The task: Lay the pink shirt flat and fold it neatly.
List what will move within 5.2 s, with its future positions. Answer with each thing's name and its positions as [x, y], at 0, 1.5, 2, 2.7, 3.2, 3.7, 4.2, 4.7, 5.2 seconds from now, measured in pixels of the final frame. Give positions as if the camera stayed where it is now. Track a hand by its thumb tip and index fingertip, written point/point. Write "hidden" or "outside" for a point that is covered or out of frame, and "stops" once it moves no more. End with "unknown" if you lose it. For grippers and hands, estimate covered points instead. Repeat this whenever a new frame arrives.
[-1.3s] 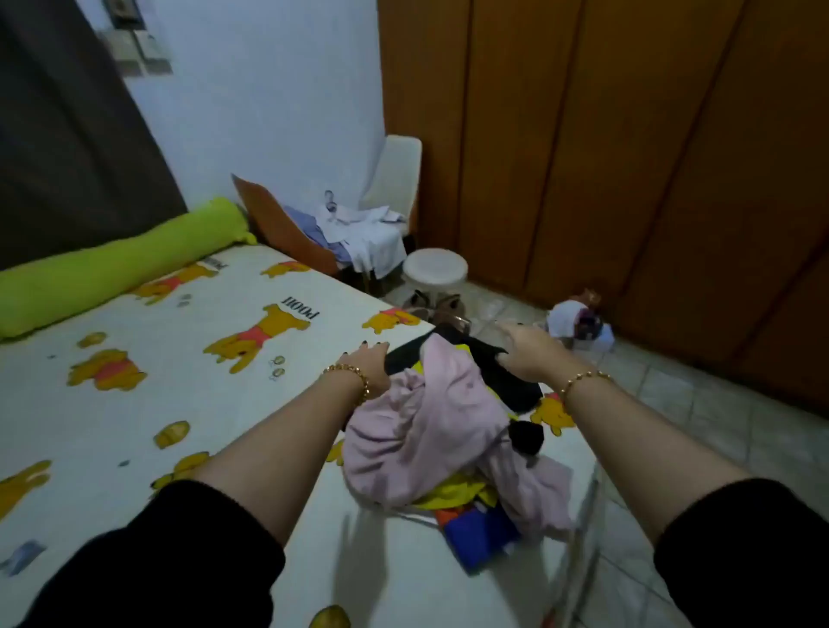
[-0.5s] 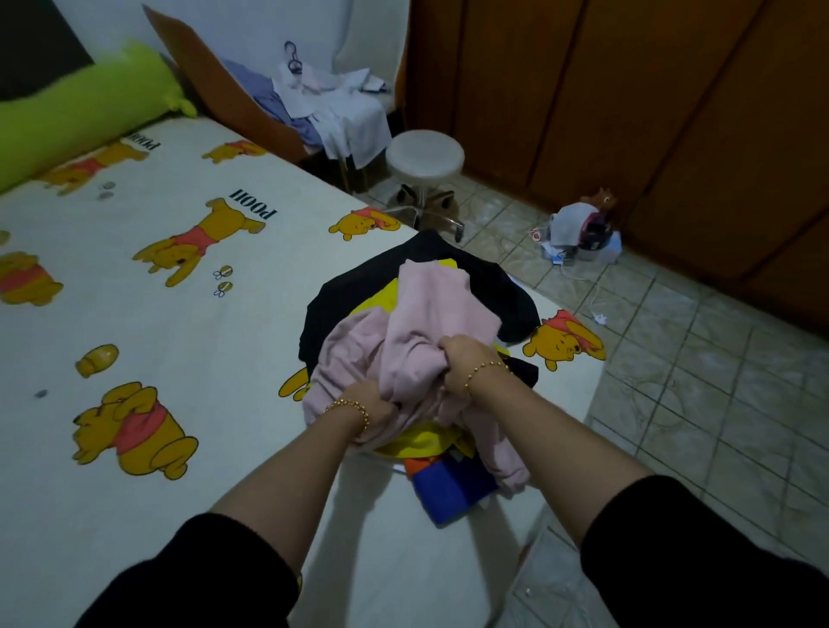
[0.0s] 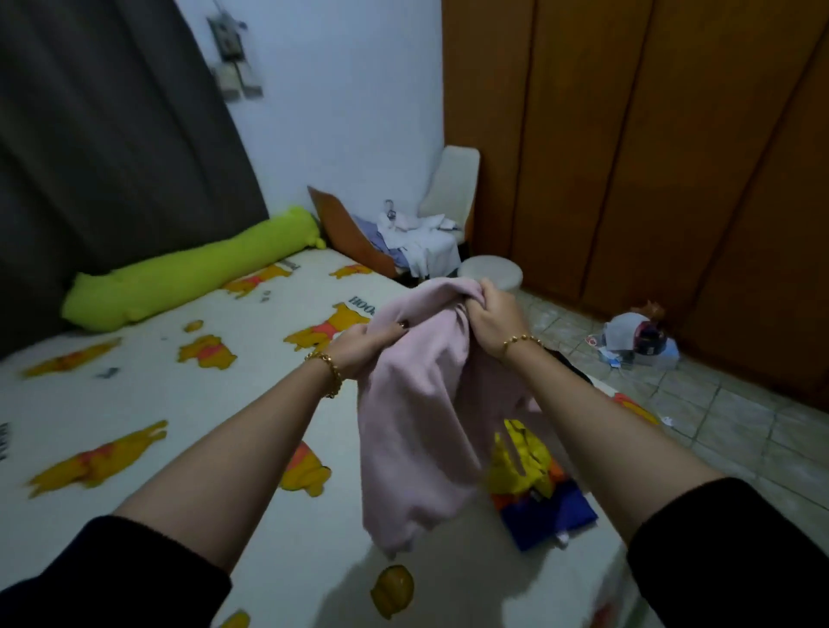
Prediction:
pink long-sleeved shirt: [421, 401] outside outside outside outside outside outside outside outside
left hand: [413, 325]/[399, 337] outside outside outside outside outside outside outside outside
right hand: [469, 298]/[470, 303] outside outside outside outside outside outside outside outside

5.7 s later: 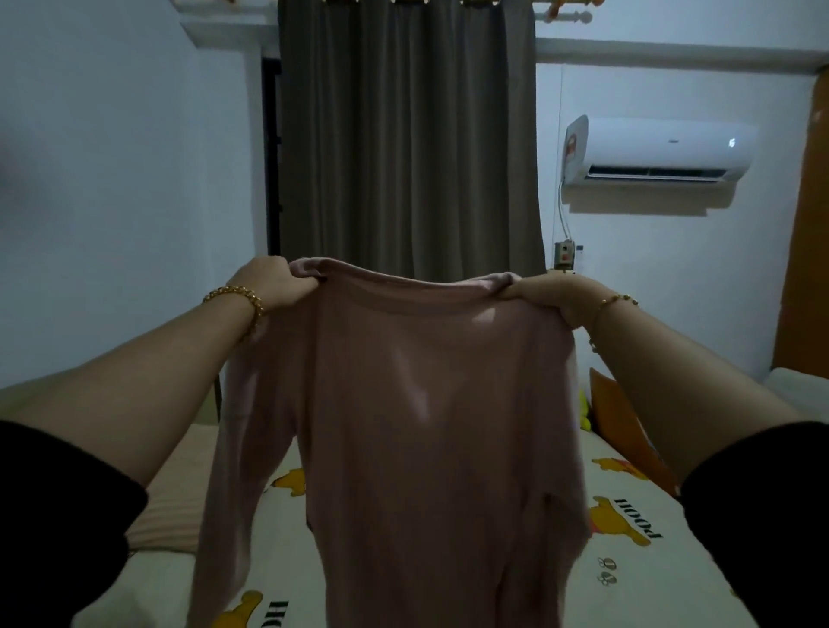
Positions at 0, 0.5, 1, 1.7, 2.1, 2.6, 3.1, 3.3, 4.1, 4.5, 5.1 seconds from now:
pink long-sleeved shirt: [414, 453] [406, 471] [422, 510] [374, 479] [381, 511] [372, 500] [478, 511] [499, 492] [383, 427] [396, 463] [428, 524]
left hand: [315, 277]/[290, 284] [415, 307]/[409, 333] [395, 290]/[410, 310] [331, 271]/[349, 289] [271, 277]/[290, 284] [250, 312]/[282, 329] [414, 424]/[408, 418] [429, 429]/[425, 431] [258, 263]/[274, 265] [243, 311]/[258, 312] [238, 356]/[249, 360]
right hand: [495, 293]/[505, 315] [434, 244]/[414, 254] [421, 422]/[428, 414] [432, 463]/[424, 479] [424, 464]/[444, 442] [482, 400]/[486, 392] [420, 325]/[414, 331] [443, 294]/[441, 303] [491, 342]/[499, 336] [531, 362]/[519, 309] [543, 337]/[534, 351]

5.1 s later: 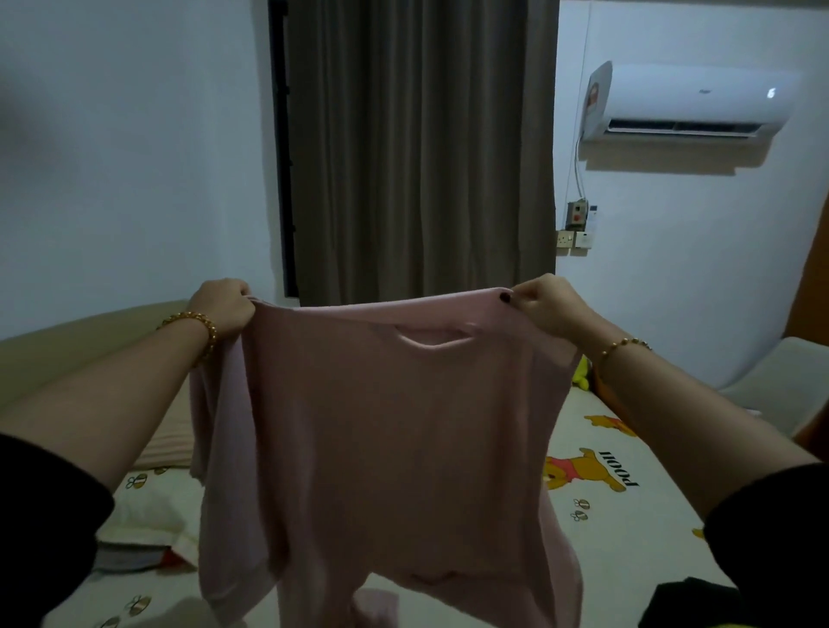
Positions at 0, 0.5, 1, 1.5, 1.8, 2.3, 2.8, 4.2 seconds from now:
pink long-sleeved shirt: [395, 447] [389, 460] [355, 467] [355, 521] [374, 512] [385, 305] [398, 366] [369, 621]
left hand: [237, 303]/[248, 306] [280, 312]/[261, 302] [216, 359]/[225, 368] [254, 480]/[256, 437] [302, 443]/[301, 438] [334, 256]/[326, 259] [311, 376]/[315, 364] outside
right hand: [507, 294]/[499, 306] [490, 344]/[505, 340] [464, 343]/[470, 357] [494, 420]/[492, 421] [455, 434]/[459, 445] [455, 270]/[456, 271] [462, 381]/[457, 374] outside

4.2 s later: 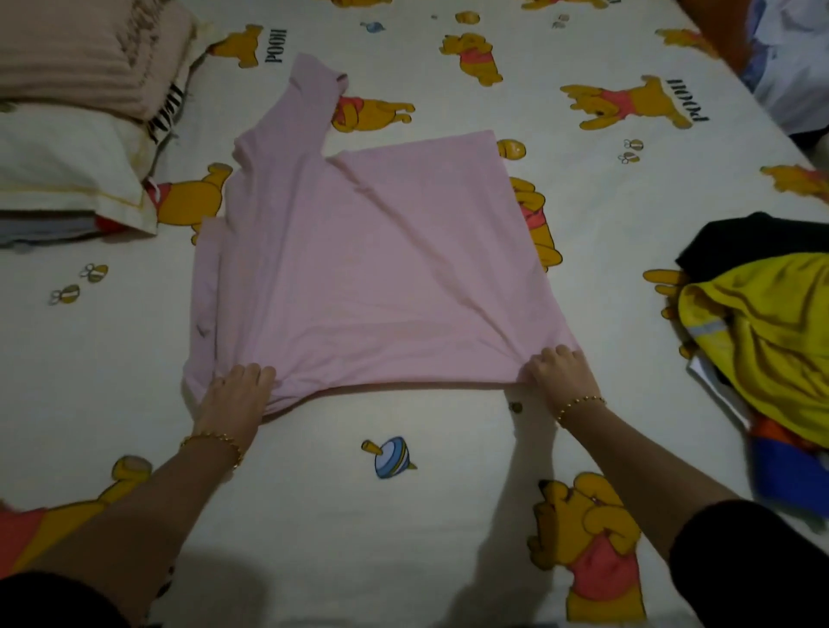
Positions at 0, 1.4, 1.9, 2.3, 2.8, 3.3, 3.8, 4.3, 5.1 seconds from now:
pink long-sleeved shirt: [382, 272] [345, 299] [349, 310] [344, 307] [339, 319] [338, 348] [337, 381] [352, 381] [331, 334]
left hand: [227, 427]/[256, 393] [172, 483]/[154, 449] [196, 465]/[200, 458] [131, 459]/[163, 438] [232, 473]/[270, 510] [194, 488]/[217, 480] [204, 564]/[222, 549] outside [149, 480]/[159, 484]
right hand: [540, 371]/[533, 368] [279, 427]/[280, 432] [261, 444]/[274, 450] [289, 408]/[291, 428] [276, 527]/[274, 525] [323, 573]/[325, 577] outside outside [338, 477]/[329, 464]

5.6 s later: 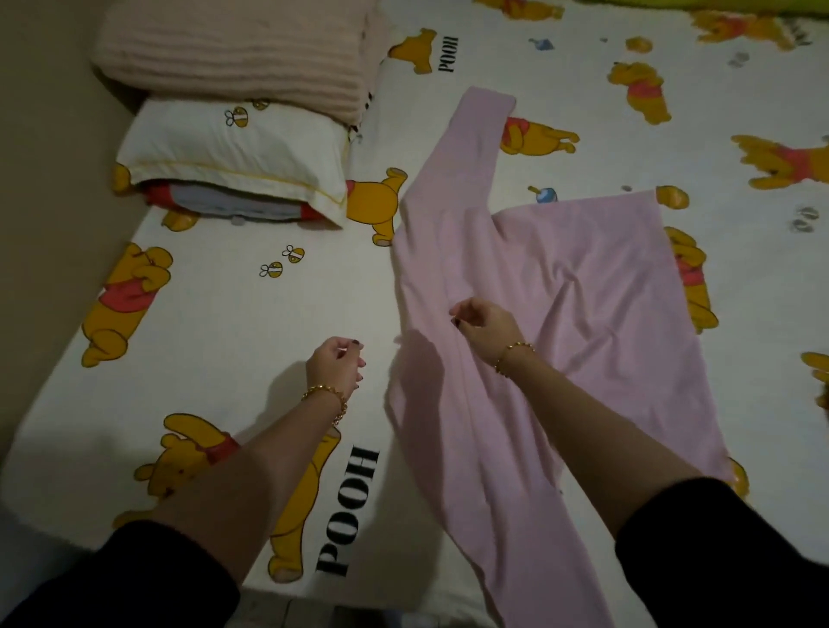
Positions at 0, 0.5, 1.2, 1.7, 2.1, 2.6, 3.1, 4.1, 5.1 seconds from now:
pink long-sleeved shirt: [544, 343] [541, 331] [501, 320] [471, 324] [471, 324] [463, 316] [456, 314] [461, 376] [461, 376]
left hand: [355, 343]/[357, 347] [390, 370]/[390, 384] [329, 351]/[322, 353] [293, 350]/[279, 343] [391, 365]/[391, 357] [498, 456]/[495, 433] [457, 447]/[464, 440] [486, 229]/[482, 220] [458, 155]/[455, 158]
right hand: [464, 322]/[453, 318] [442, 295]/[422, 286] [401, 241]/[396, 234] [364, 258]/[353, 240] [472, 317]/[467, 314] [606, 468]/[608, 440] [642, 479]/[624, 474] [617, 242]/[609, 231] [543, 175]/[544, 168]

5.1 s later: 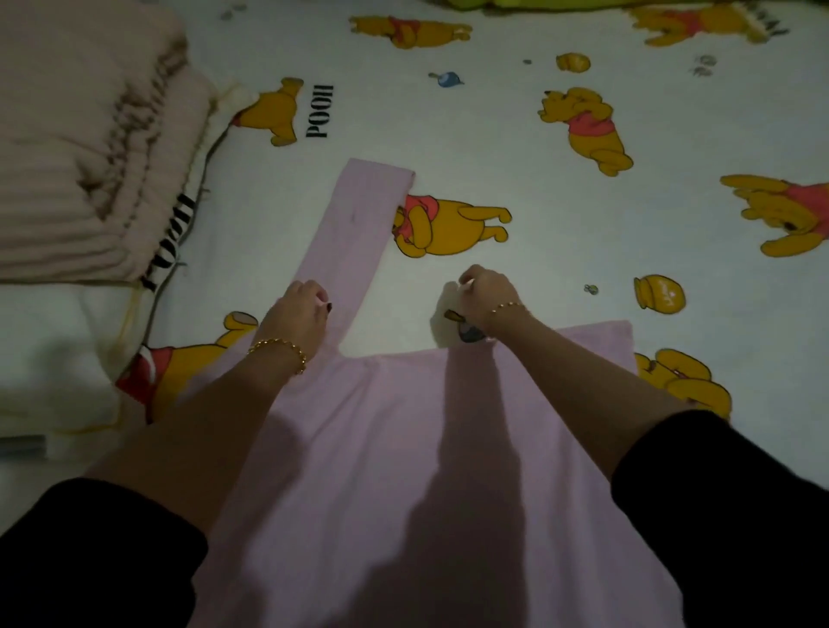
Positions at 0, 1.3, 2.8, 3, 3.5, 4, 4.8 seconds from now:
pink long-sleeved shirt: [421, 518] [348, 357] [346, 549] [321, 572] outside outside outside
left hand: [320, 297]/[321, 297] [311, 182]/[316, 193] outside outside outside outside outside
right hand: [465, 296]/[466, 280] [431, 100]/[429, 75] [135, 464]/[134, 440] [127, 464]/[126, 441] outside outside outside

